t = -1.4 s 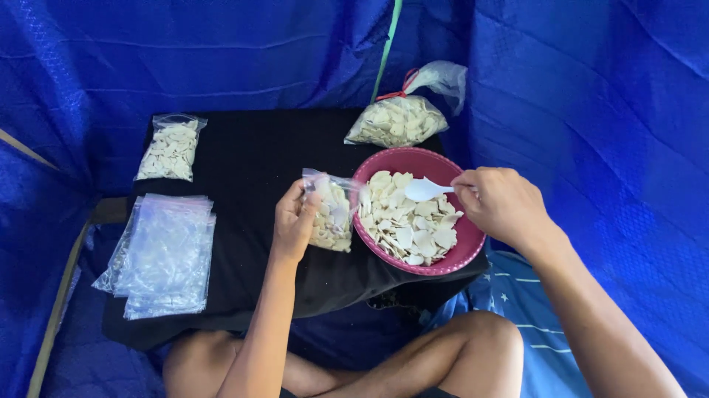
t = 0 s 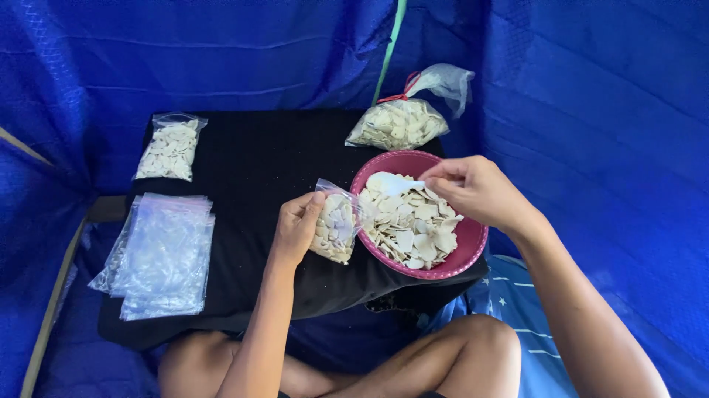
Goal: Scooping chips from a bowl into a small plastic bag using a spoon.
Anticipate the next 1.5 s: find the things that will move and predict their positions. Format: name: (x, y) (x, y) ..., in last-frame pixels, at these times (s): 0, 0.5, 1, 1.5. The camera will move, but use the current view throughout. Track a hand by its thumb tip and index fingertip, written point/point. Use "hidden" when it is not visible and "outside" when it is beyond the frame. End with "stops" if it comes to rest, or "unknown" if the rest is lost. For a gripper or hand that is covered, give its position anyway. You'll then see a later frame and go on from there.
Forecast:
small clear plastic bag of chips: (335, 224) (338, 220) (315, 210) (280, 227)
white plastic spoon: (405, 185) (381, 187) (400, 198) (416, 212)
left hand: (323, 195)/(341, 204) (326, 188)/(345, 194) (285, 192)/(310, 200) (288, 223)/(275, 205)
right hand: (434, 188)/(424, 187) (409, 187)/(406, 184) (408, 207)/(403, 180) (309, 219)/(293, 221)

